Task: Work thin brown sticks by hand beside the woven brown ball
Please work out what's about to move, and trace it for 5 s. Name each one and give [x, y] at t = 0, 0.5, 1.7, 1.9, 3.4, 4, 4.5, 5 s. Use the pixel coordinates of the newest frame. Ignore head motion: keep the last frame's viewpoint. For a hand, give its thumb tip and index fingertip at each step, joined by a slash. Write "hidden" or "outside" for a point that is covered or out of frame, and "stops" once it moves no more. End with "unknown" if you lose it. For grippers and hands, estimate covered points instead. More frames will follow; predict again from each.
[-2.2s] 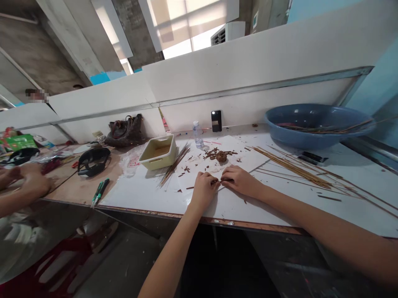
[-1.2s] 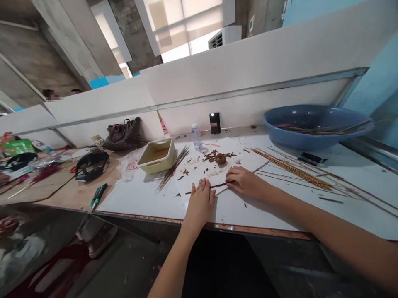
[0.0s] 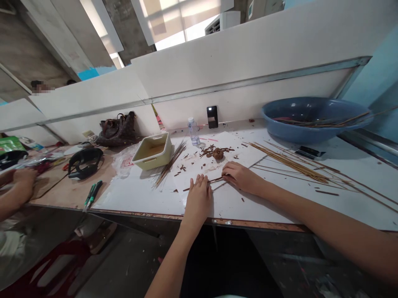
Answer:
left hand: [208, 187]/[209, 178] [207, 183]/[212, 184] [213, 183]/[215, 181] [213, 183]/[215, 182] [216, 183]/[219, 182] [216, 183]/[218, 184] [215, 183]/[217, 181] [217, 183]/[220, 184]
right hand: [223, 176]/[222, 180] [222, 179]/[220, 178] [221, 181]/[219, 185] [220, 181]/[215, 181] [221, 182]/[215, 184] [220, 183]/[216, 185] [221, 181]/[218, 182] [222, 184]/[216, 185]

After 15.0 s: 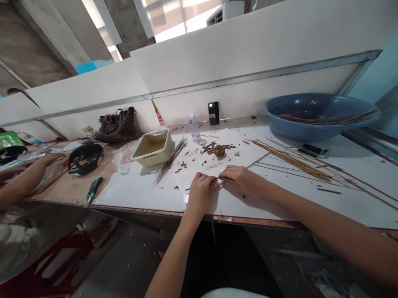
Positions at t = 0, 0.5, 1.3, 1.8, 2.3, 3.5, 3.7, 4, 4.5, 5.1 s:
left hand: [215, 180]/[219, 181] [214, 180]/[218, 180] [211, 180]/[215, 180] [210, 178]/[214, 177] [214, 185]/[209, 173] [212, 185]/[205, 174] [214, 191]/[207, 179] [212, 186]/[205, 176] stops
right hand: [222, 180]/[218, 182] [223, 178]/[220, 181] [223, 178]/[220, 178] [222, 176]/[218, 176] [216, 188]/[213, 171] [214, 190]/[214, 171] [217, 199]/[216, 176] [215, 193]/[212, 174] stops

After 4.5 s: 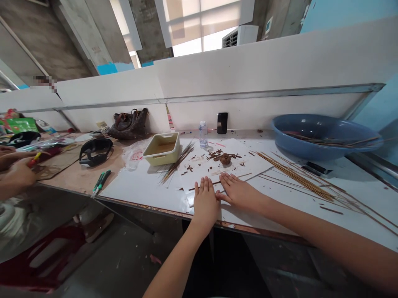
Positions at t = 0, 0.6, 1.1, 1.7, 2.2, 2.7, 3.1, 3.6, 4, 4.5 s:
left hand: [215, 193]/[211, 181] [217, 192]/[211, 181] [219, 197]/[213, 185] [217, 193]/[211, 180] [217, 198]/[212, 182] [217, 198]/[213, 184] [218, 200]/[214, 185] [217, 191]/[212, 179] [222, 200]/[216, 185] [221, 200]/[216, 187]
right hand: [217, 198]/[218, 178] [217, 200]/[217, 178] [220, 207]/[220, 182] [217, 196]/[218, 178] [218, 199]/[218, 180] [221, 200]/[219, 182] [221, 202]/[218, 184] [220, 195]/[216, 179] [227, 200]/[221, 181] [226, 201]/[220, 183]

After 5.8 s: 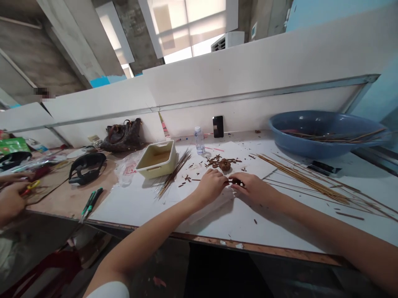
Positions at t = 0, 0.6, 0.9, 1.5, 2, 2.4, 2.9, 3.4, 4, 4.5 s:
right hand: [232, 183]/[227, 180] [232, 185]/[230, 184] [231, 186]/[229, 185] [232, 187]/[228, 185] [232, 186]/[228, 184] [233, 186]/[228, 185] [232, 186]/[227, 183] [233, 187]/[228, 186] [233, 185]/[229, 184] [233, 188]/[231, 190]

